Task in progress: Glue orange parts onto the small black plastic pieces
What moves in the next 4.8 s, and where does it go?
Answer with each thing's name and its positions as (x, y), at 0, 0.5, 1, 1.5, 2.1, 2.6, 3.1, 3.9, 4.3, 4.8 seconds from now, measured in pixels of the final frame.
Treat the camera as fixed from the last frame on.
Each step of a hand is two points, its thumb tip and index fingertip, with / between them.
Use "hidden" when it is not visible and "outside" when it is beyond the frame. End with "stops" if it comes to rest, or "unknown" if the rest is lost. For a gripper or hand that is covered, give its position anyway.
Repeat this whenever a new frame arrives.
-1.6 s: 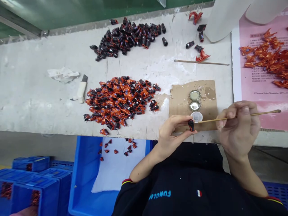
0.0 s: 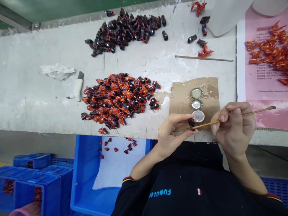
thin wooden glue stick: (234, 118) (235, 118) outside (277, 62) (227, 152) (223, 142) (222, 144) (214, 136) (214, 142) (219, 147)
small black plastic piece: (192, 124) (191, 123) (188, 122) (184, 123) (192, 124) (195, 125) (198, 127) (196, 127) (193, 130) (196, 133)
orange plastic part: hidden hidden hidden hidden (197, 134) (197, 132) (197, 129) (200, 127) (197, 131) (201, 134)
left hand: (198, 133)/(192, 117) (198, 133)/(192, 116) (194, 130)/(189, 115) (190, 131)/(185, 117) (193, 129)/(194, 117) (197, 134)/(208, 130) (202, 136)/(204, 120) (202, 133)/(196, 136) (206, 141)/(188, 130) (208, 146)/(191, 133)
right hand: (236, 108)/(229, 111) (233, 109)/(228, 113) outside (254, 65)/(256, 71) (198, 136)/(200, 142) (200, 128)/(201, 133) (199, 129)/(198, 132) (196, 127)/(197, 129) (196, 132)/(190, 132) (199, 133)/(192, 137)

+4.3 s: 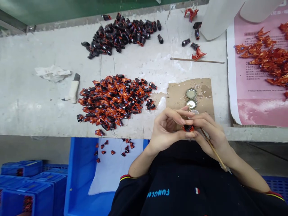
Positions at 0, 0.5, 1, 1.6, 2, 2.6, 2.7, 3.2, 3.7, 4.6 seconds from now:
thin wooden glue stick: (207, 139) (211, 143) (208, 140) (211, 141) (205, 137) (203, 131) (203, 130) (244, 126) (256, 120) (243, 113)
small black plastic piece: (187, 128) (190, 130) (189, 124) (187, 124) (187, 120) (195, 123) (194, 123) hidden hidden hidden
small black plastic piece: (160, 39) (160, 39) (160, 39) (160, 39) (160, 39) (160, 39) (160, 39) (160, 39) (170, 52) (188, 124)
left hand: (199, 138)/(183, 128) (201, 142)/(185, 131) (197, 134)/(184, 119) (199, 136)/(194, 120) (194, 131)/(194, 116) (197, 130)/(199, 121) (197, 130)/(198, 120) (139, 62)/(147, 55) (174, 51)/(176, 43) (198, 133)/(194, 117)
right hand: (190, 130)/(185, 130) (193, 131)/(186, 135) (191, 131)/(187, 128) (195, 129)/(190, 135) (189, 127)/(183, 128) (187, 124)/(180, 118) (187, 123)/(178, 117) (213, 117)/(209, 105) (223, 115)/(226, 100) (243, 108)/(232, 105)

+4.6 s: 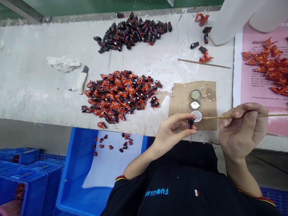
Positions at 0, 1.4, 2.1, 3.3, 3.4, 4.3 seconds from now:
thin wooden glue stick: (247, 116) (236, 123) (235, 121) (235, 122) (243, 122) outside
small black plastic piece: (191, 123) (192, 124) (192, 123) (191, 120) (190, 120) (181, 117)
left hand: (199, 134)/(197, 117) (201, 134)/(199, 119) (203, 135)/(199, 118) (203, 130)/(196, 116) (202, 129)/(194, 116) (186, 121)/(182, 110)
right hand: (246, 111)/(236, 108) (234, 121)/(226, 117) (232, 120)/(225, 117) (232, 119)/(225, 119) (252, 122)/(247, 118) (274, 83)/(270, 82)

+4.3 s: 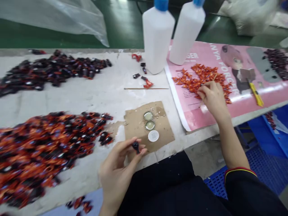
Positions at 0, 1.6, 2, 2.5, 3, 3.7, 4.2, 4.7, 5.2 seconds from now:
thin wooden glue stick: (209, 88) (183, 143) (189, 152) (179, 150) (178, 149) (175, 153) (173, 154) (170, 156) (170, 162)
small black plastic piece: (136, 146) hidden (149, 136) (152, 138) (152, 140) (152, 143) (150, 145) (148, 148) (147, 152)
orange plastic part: hidden (163, 133) (164, 141) (158, 142) (164, 138) (153, 146) (153, 147) (152, 147) (151, 151)
right hand: (198, 93)/(196, 93) (162, 147)/(160, 134) (163, 144)/(165, 144) (158, 144)/(159, 147) (159, 141)/(161, 146) (157, 145)/(153, 147) (156, 145)/(154, 147) (153, 150)/(149, 152) (152, 155)/(148, 159)

